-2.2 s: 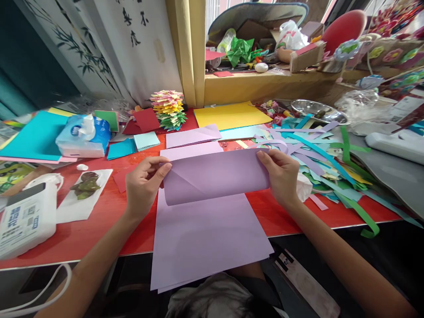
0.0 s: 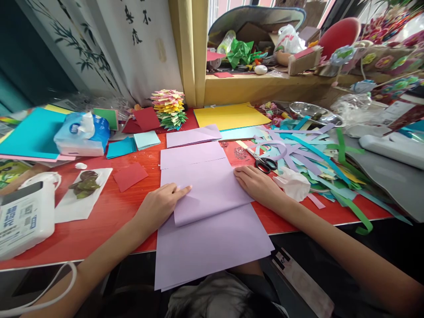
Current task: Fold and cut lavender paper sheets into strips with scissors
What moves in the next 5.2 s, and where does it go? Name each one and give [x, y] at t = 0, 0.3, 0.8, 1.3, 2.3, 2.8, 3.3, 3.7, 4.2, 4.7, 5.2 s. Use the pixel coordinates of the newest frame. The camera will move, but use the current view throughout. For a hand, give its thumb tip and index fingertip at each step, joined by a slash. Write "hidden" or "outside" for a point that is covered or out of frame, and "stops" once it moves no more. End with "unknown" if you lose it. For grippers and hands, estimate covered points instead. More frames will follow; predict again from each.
left hand: [176, 195]/[189, 186] [175, 194]/[189, 186] [189, 185]/[198, 185] [243, 209]/[245, 205] [172, 240]/[187, 232] [167, 246]/[189, 233] [159, 252]/[185, 236] [174, 243]/[184, 230] [183, 229]/[190, 222] [199, 146]/[195, 151] [207, 140]/[206, 147]
right hand: [239, 179]/[234, 176] [243, 191]/[234, 172] [244, 197]/[235, 172] [245, 197]/[235, 173] [206, 259]/[190, 227] [258, 226]/[242, 206] [265, 219]/[252, 201] [265, 216]/[262, 195] [215, 231]/[206, 210] [214, 158]/[210, 158] [211, 143]/[207, 150]

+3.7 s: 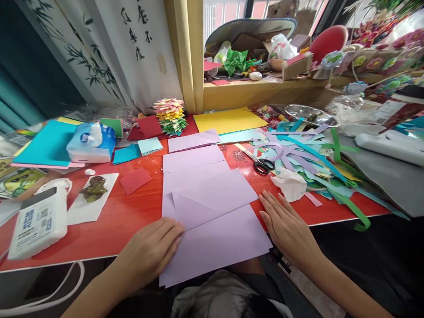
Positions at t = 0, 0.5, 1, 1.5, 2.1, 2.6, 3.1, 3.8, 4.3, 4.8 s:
lavender paper sheet with a diagonal crease: [213, 199] [217, 197] [208, 196] [215, 196] [210, 193] [199, 180] [198, 181] [218, 208] [211, 197] [201, 183]
left hand: [177, 241]/[186, 229] [185, 228]/[191, 221] [196, 151]/[194, 155] [204, 145]/[204, 151] [191, 139]/[193, 146] [170, 131]/[171, 136] [158, 126]/[161, 131] [198, 153]/[198, 159] [190, 149]/[192, 152] [172, 139]/[174, 140]
right hand: [263, 214]/[260, 195] [215, 230]/[206, 210] [210, 160]/[207, 161] [208, 147]/[205, 154] [211, 159]/[212, 169] [231, 179]/[229, 187] [247, 192]/[247, 200] [202, 157]/[201, 165] [206, 163]/[203, 169] [229, 179]/[228, 186]

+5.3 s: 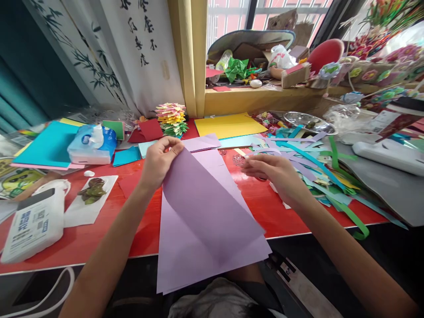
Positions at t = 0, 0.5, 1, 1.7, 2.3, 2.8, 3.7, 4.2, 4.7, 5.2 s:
lavender paper sheet with a diagonal crease: [209, 205] [211, 210] [200, 196] [192, 184] [214, 216] [202, 197] [199, 196] [212, 211] [220, 217] [203, 198]
left hand: [181, 144]/[181, 147] [190, 151]/[190, 154] [173, 143]/[175, 147] [156, 135]/[160, 138] [193, 156]/[194, 160] [178, 146]/[180, 149] [171, 142]/[173, 145] [190, 153]/[191, 157] [195, 157]/[197, 162] [176, 147]/[179, 150]
right hand: [249, 163]/[243, 165] [196, 155]/[192, 163] [209, 176]/[208, 182] [258, 200]/[257, 207] [200, 161]/[197, 169] [213, 178]/[209, 183] [240, 203]/[239, 211] [224, 165]/[221, 167] [199, 161]/[199, 169] [210, 172]/[207, 176]

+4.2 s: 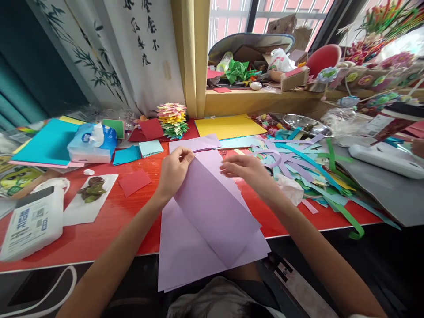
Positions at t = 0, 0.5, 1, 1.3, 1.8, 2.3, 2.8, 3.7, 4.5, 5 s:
lavender paper sheet with a diagonal crease: [213, 210] [221, 216] [205, 197] [217, 208] [205, 196] [202, 187] [218, 213] [203, 196] [224, 218] [221, 214]
left hand: [192, 153]/[193, 157] [197, 157]/[199, 162] [179, 146]/[181, 150] [193, 154]/[193, 158] [179, 145]/[181, 149] [166, 139]/[170, 142] [194, 156]/[196, 160] [176, 145]/[178, 149] [198, 159]/[200, 163] [194, 158]/[197, 161]
right hand: [225, 165]/[223, 167] [202, 161]/[201, 169] [212, 172]/[209, 176] [199, 158]/[195, 163] [217, 176]/[213, 181] [247, 192]/[247, 197] [202, 159]/[198, 165] [226, 187]/[224, 193] [212, 166]/[205, 169] [206, 165]/[201, 170]

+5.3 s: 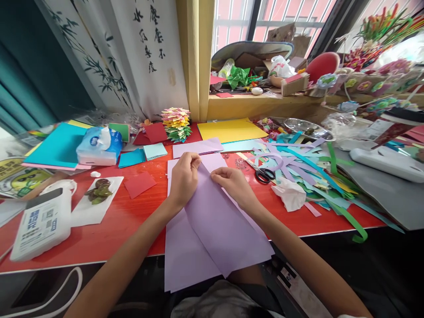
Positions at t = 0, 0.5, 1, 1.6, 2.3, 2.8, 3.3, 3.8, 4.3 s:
lavender paper sheet with a diagonal crease: [222, 219] [224, 221] [215, 208] [203, 181] [215, 207] [206, 190] [209, 196] [222, 207] [207, 192]
left hand: [198, 159]/[201, 163] [209, 163]/[209, 168] [196, 153]/[196, 160] [174, 142]/[175, 147] [196, 154]/[196, 160] [182, 145]/[182, 151] [184, 146]/[184, 153] [198, 159]/[198, 167] [182, 147]/[182, 153]
right hand: [214, 176]/[210, 179] [213, 169]/[207, 173] [217, 177]/[212, 181] [254, 199]/[252, 204] [203, 163]/[201, 169] [228, 182]/[228, 189] [254, 177]/[250, 181] [205, 164]/[203, 173] [235, 187]/[233, 192]

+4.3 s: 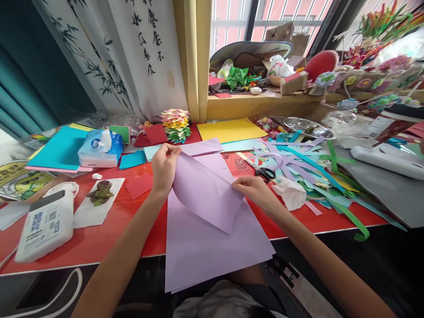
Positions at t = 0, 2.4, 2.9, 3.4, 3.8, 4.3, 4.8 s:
lavender paper sheet with a diagonal crease: [207, 192] [227, 215] [228, 215] [230, 211] stops
folded lavender paper sheet: [211, 162] [211, 162] [211, 162] [211, 162] [196, 165] [214, 128] [227, 209]
right hand: [234, 186]/[233, 191] [222, 259]/[211, 253] [222, 260]/[211, 253] [235, 193]/[230, 194] [224, 162]/[221, 167] [238, 160]/[236, 151] [234, 193]/[242, 202]

